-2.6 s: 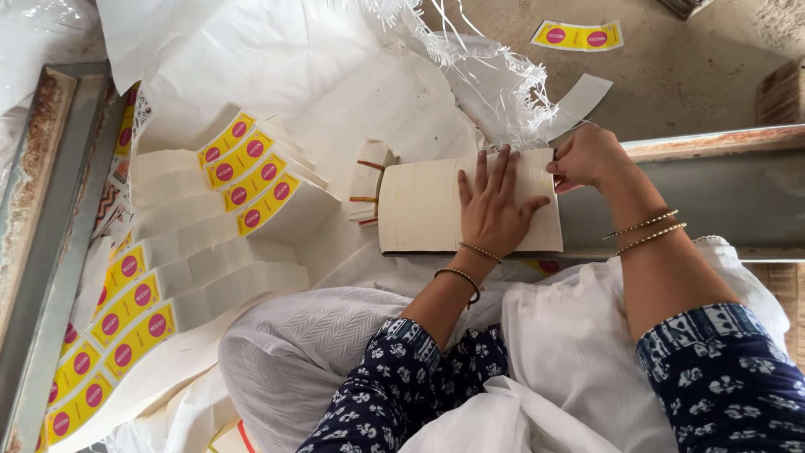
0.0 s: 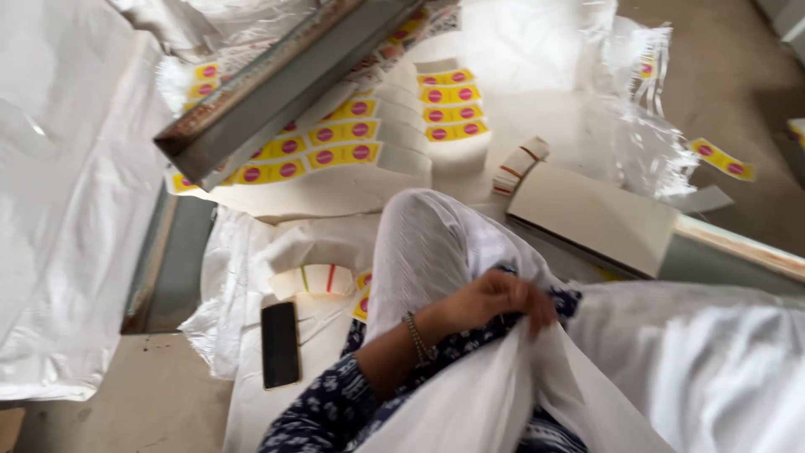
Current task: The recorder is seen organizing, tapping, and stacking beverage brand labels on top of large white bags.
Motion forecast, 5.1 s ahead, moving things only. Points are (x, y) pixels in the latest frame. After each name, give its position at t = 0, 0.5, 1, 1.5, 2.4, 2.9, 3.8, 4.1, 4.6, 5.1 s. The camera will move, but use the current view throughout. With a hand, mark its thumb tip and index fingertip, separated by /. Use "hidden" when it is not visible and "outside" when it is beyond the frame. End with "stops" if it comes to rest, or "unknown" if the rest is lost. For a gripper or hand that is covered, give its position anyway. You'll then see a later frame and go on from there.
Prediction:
thin stack of yellow Nescafe labels: (445, 78) (445, 78) (445, 78) (445, 78) (456, 83) (442, 56) (449, 74) (447, 80) (490, 112) (405, 222)
left hand: (527, 290)/(531, 319) (476, 150)/(469, 118) (467, 129)/(463, 106) (453, 122)/(446, 95) (456, 86)/(469, 86) (446, 50)/(449, 53) (414, 94)/(417, 78) (400, 110)/(388, 88) (395, 113)/(390, 94) (349, 248)/(363, 234)

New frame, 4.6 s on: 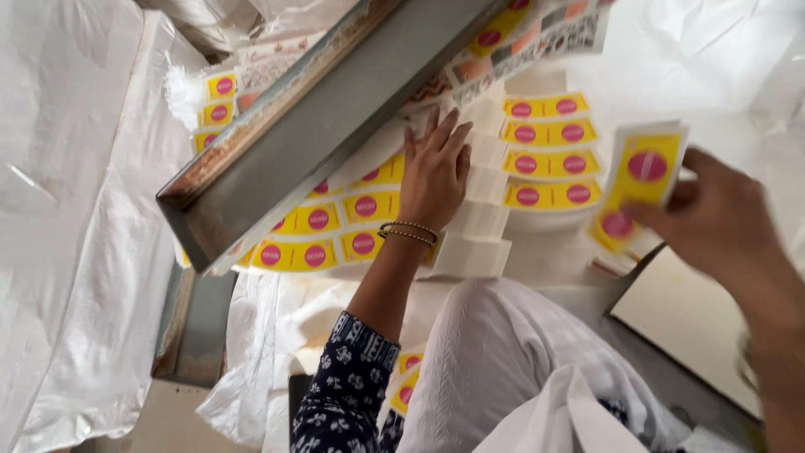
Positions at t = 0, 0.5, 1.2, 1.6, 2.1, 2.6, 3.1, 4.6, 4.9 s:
thin stack of yellow Nescafe labels: (635, 191) (458, 378) (473, 398) (494, 408) (618, 376) outside outside hidden hidden
thick stack of yellow Nescafe labels: hidden hidden hidden hidden hidden hidden (633, 197) (638, 160) (640, 173)
left hand: (466, 155)/(461, 121) (375, 365)/(399, 327) (462, 399)/(435, 348) (456, 372)/(466, 361) (546, 365)/(563, 333) (737, 415)/(787, 387) outside (627, 184)/(630, 145) (620, 181)/(617, 146)
right hand: (629, 209)/(658, 176) (498, 388)/(483, 360) (492, 383)/(494, 360) (513, 434)/(520, 388) (644, 400)/(647, 395) outside outside outside/(788, 234) (688, 127)/(622, 130)

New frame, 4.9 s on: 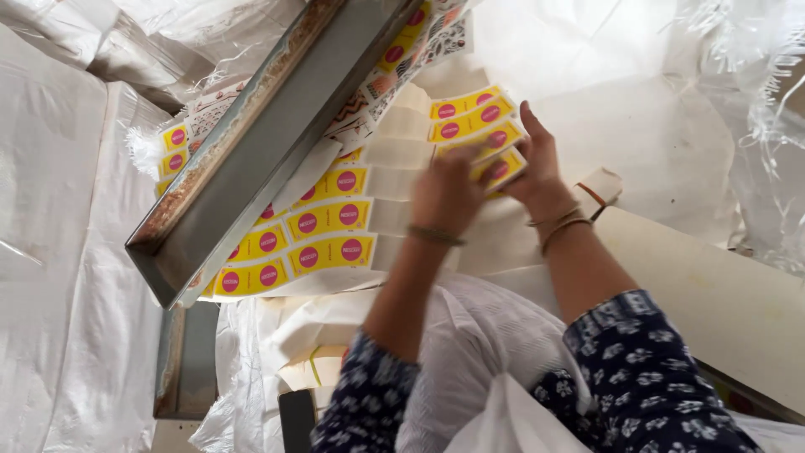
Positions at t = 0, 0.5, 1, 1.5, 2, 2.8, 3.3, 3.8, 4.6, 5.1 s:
thick stack of yellow Nescafe labels: (493, 154) (474, 172) (448, 147) (462, 154) (473, 175) (477, 174) (467, 170) (478, 156) (477, 147) (484, 146)
left hand: (481, 163)/(471, 134) (375, 177)/(376, 160) (377, 177)/(378, 156) (370, 175)/(375, 156) (388, 171)/(390, 152) (462, 156)/(494, 128) (373, 153)/(384, 120) (458, 140)/(453, 144) (469, 135)/(461, 135) (449, 134)/(478, 128)
right hand: (543, 108)/(500, 120) (481, 135)/(484, 139) (458, 143)/(474, 121) (472, 139)/(482, 126) (489, 148)/(497, 150) (494, 154)/(495, 145) (468, 165)/(487, 156) (467, 164)/(482, 148) (470, 154)/(481, 135) (490, 149)/(509, 136)

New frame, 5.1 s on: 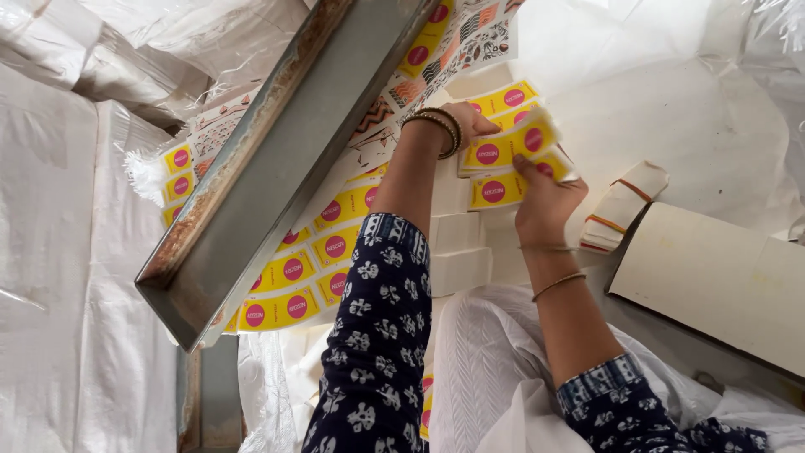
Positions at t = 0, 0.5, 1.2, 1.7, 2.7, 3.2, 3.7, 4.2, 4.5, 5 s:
thick stack of yellow Nescafe labels: (513, 157) (528, 159) (796, 276) outside outside outside outside (492, 449) outside outside
left hand: (465, 140)/(495, 132) (485, 135)/(504, 128) (625, 196)/(636, 162) outside outside outside outside/(441, 409) outside/(426, 420) outside/(480, 431) (501, 442)/(495, 422)
right hand: (517, 158)/(536, 142) (528, 156)/(544, 144) outside outside outside outside outside outside/(520, 432) outside/(530, 421) outside/(541, 444)

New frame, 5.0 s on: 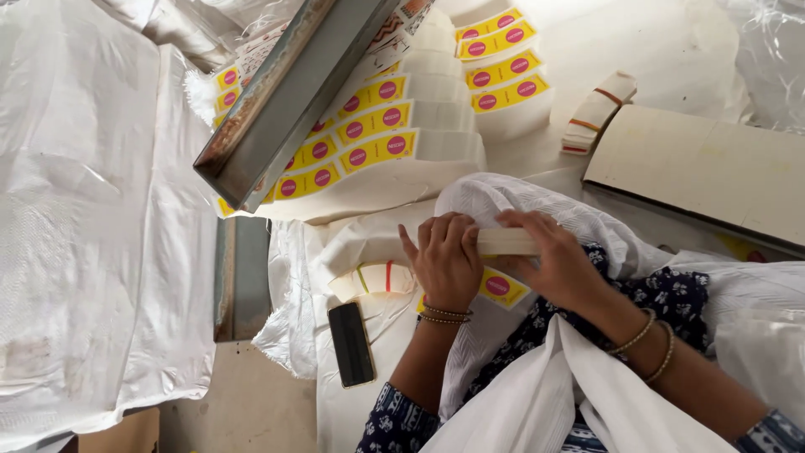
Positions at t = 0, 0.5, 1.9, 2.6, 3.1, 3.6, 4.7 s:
thick stack of yellow Nescafe labels: (498, 242) (473, 242) (476, 240) (498, 240) (470, 241) (457, 241) (469, 238)
left hand: (473, 228)/(470, 222) (468, 296)/(475, 275) (411, 255)/(427, 215) (466, 214)/(462, 196) (440, 216)/(439, 197) (405, 261)/(412, 227) (450, 207)/(451, 191)
right hand: (499, 260)/(501, 219) (502, 264)/(498, 225) (499, 258)/(493, 220) (567, 193)/(518, 186) (494, 259)/(478, 215) (480, 256)/(473, 220) (466, 255)/(473, 224)

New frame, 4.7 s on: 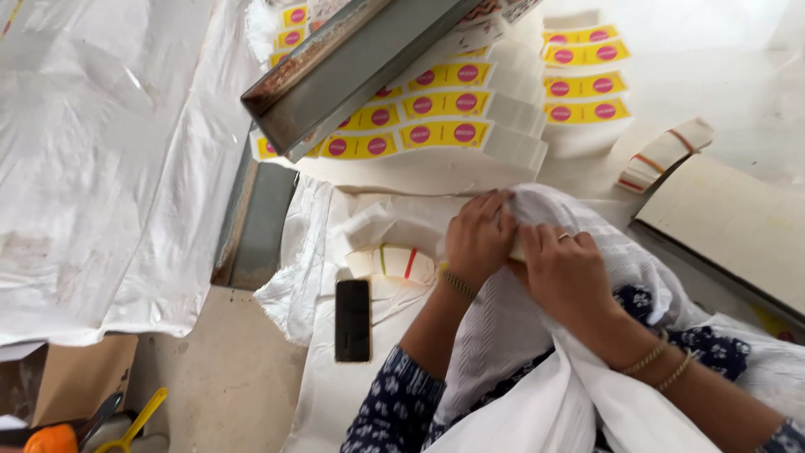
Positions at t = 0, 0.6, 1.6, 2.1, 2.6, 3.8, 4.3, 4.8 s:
thick stack of yellow Nescafe labels: (517, 245) (509, 240) outside outside outside hidden hidden hidden
small stack of yellow Nescafe labels: hidden hidden (604, 25) (604, 25) (604, 25) (604, 25) (603, 38) (615, 38)
left hand: (505, 208)/(508, 193) (462, 254)/(470, 215) (738, 221)/(757, 187) (733, 252)/(746, 232) outside (768, 182)/(789, 151) (599, 79)/(604, 33) (611, 76)/(614, 23)
right hand: (510, 261)/(528, 232) (505, 263)/(529, 223) outside outside outside outside unknown

